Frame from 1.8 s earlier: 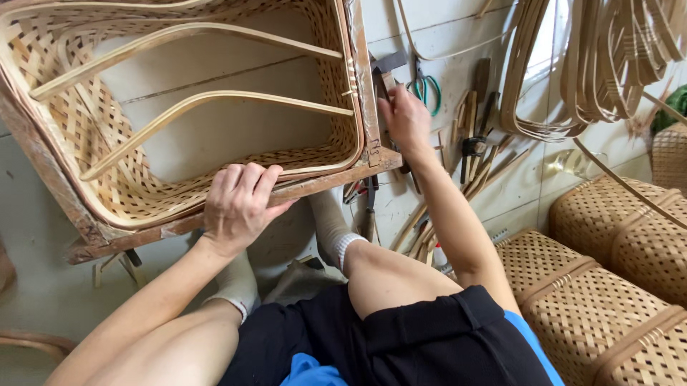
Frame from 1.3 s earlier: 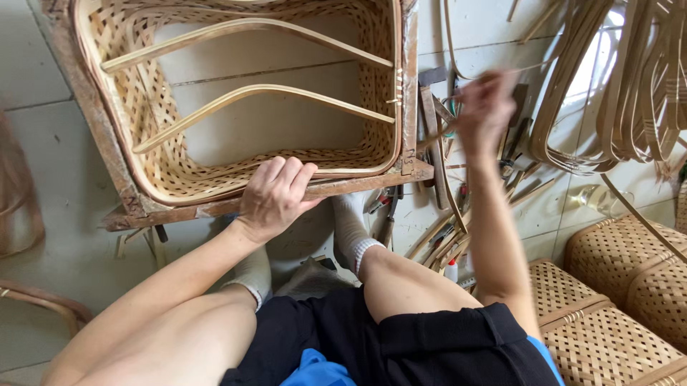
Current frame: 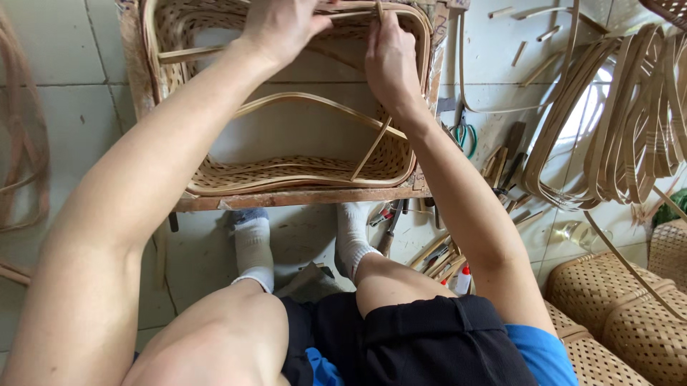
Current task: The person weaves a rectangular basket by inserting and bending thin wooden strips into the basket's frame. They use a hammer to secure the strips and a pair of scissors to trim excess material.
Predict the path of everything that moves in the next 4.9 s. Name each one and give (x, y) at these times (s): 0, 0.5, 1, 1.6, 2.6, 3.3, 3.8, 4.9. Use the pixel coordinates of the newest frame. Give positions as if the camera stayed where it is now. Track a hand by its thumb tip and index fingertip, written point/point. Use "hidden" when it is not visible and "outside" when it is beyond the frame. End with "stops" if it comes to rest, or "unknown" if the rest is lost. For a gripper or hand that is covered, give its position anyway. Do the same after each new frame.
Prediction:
bowed bamboo brace strip: (386, 123) (390, 124) (404, 117) (392, 109) stops
short flat bamboo shim: hidden hidden hidden hidden (497, 161) outside outside outside
right hand: (378, 16)/(379, 22) (387, 35)/(384, 26) (411, 46)/(412, 28) (475, 181)/(475, 176) (489, 183)/(485, 187) outside (347, 5)/(352, 3) outside

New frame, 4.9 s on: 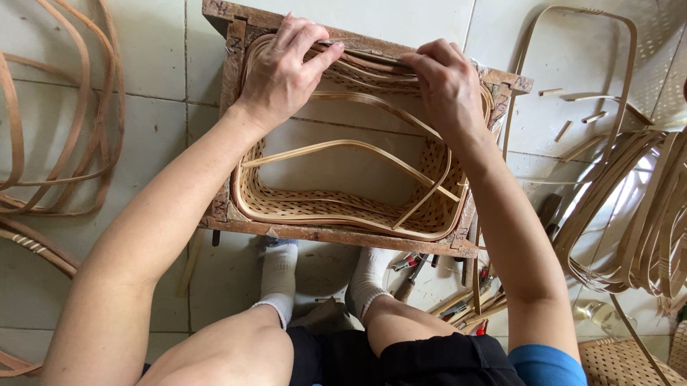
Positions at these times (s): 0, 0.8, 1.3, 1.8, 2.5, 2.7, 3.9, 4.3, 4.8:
short flat bamboo shim: hidden hidden hidden (498, 245) (354, 239) (325, 249) (350, 243) (364, 242) (363, 244)
left hand: (321, 59)/(337, 49) (318, 68)/(331, 58) (382, 267)/(398, 262) (377, 277)/(396, 273) (318, 229)/(322, 218) (291, 234)/(296, 219) (316, 253)/(322, 222) (342, 253)/(352, 219) (341, 255)/(351, 230)
right hand: (414, 61)/(406, 60) (519, 116)/(515, 106) (499, 252)/(503, 247) (496, 256)/(504, 259) (391, 258)/(389, 247) (373, 260)/(369, 250) (400, 243)/(399, 236) (390, 244)/(392, 235) (398, 248)/(398, 238)

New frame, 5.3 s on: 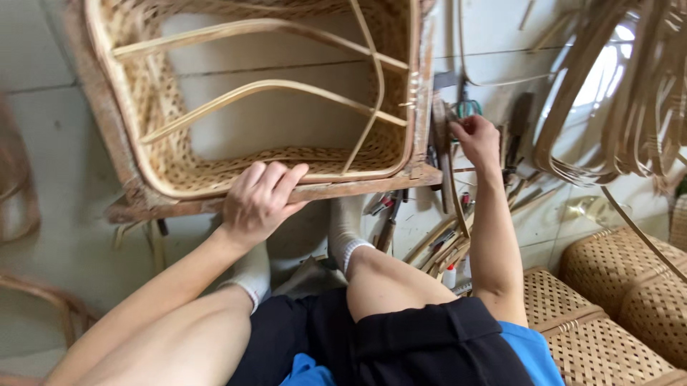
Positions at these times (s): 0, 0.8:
right hand: (455, 122)/(464, 120) (543, 134)/(550, 134)

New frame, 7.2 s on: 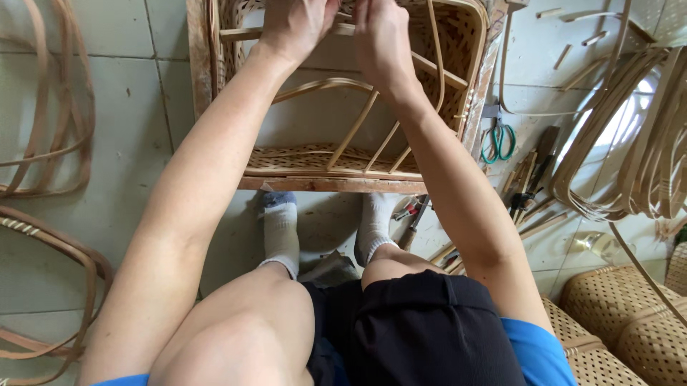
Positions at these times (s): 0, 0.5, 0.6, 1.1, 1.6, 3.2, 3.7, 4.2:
bowed bamboo brace strip: (374, 94) (372, 103) (374, 106) (354, 129) (379, 77) stops
right hand: outside (364, 23)/(357, 14) (364, 27)/(358, 22) (364, 15)/(366, 11) (550, 31)/(573, 18) outside (319, 9)/(326, 16) (327, 38)/(325, 32)

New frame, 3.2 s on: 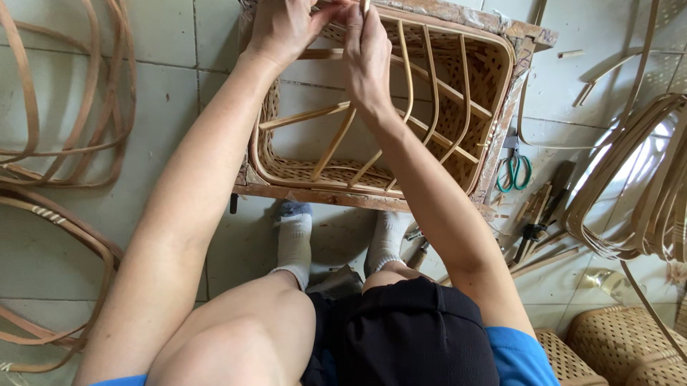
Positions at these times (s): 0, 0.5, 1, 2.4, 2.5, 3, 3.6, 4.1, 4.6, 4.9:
hammer with black head and wooden handle: (509, 145) (509, 145) (509, 145) (400, 32) (399, 37) (475, 46) (518, 84) (546, 109) (509, 129) (516, 128)
right hand: (356, 9)/(346, 12) (349, 29)/(356, 36) (354, 57)/(352, 52) (406, 59)/(415, 8) (406, 58)/(410, 6) (484, 64)/(492, 22) (514, 99)/(535, 67) (524, 127)/(542, 113) (492, 141)/(514, 131) (543, 90)/(542, 75)

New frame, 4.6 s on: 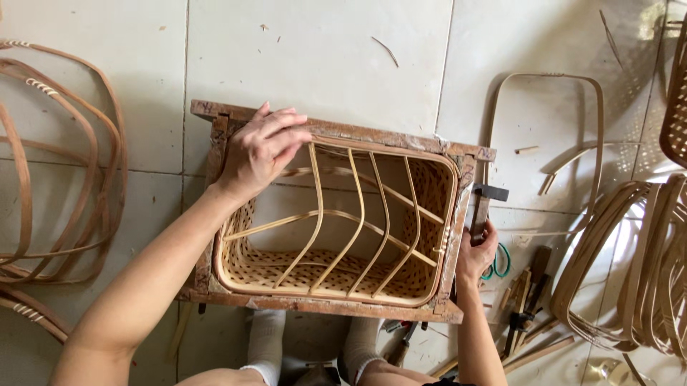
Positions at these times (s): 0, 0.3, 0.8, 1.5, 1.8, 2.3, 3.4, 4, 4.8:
hammer with black head and wooden handle: (480, 220) (471, 234) stops
bowed bamboo brace strip: (418, 227) (418, 227) (408, 250) (379, 256) (366, 255) (344, 253) hidden hidden hidden
bowed bamboo brace strip: (386, 223) (386, 223) (386, 223) (376, 245) (363, 251) (340, 248) hidden hidden hidden
bowed bamboo brace strip: (362, 217) (362, 217) (362, 217) (362, 217) (353, 238) (321, 232) hidden hidden hidden
left hand: (302, 141)/(304, 139) (306, 143)/(303, 131) (299, 139)/(295, 138) (303, 137)/(298, 139) (302, 135)/(296, 134) (297, 132)/(294, 121) (344, 152)/(350, 161) (343, 157)/(348, 166) (352, 172)/(359, 163)
right hand: (466, 230)/(485, 221) (491, 201)/(489, 187) (404, 163)/(407, 180) (359, 184)/(371, 189) (350, 175)/(364, 173) (310, 179)/(319, 172) (453, 258)/(454, 241) (402, 179)/(400, 162) (449, 184)/(448, 175)

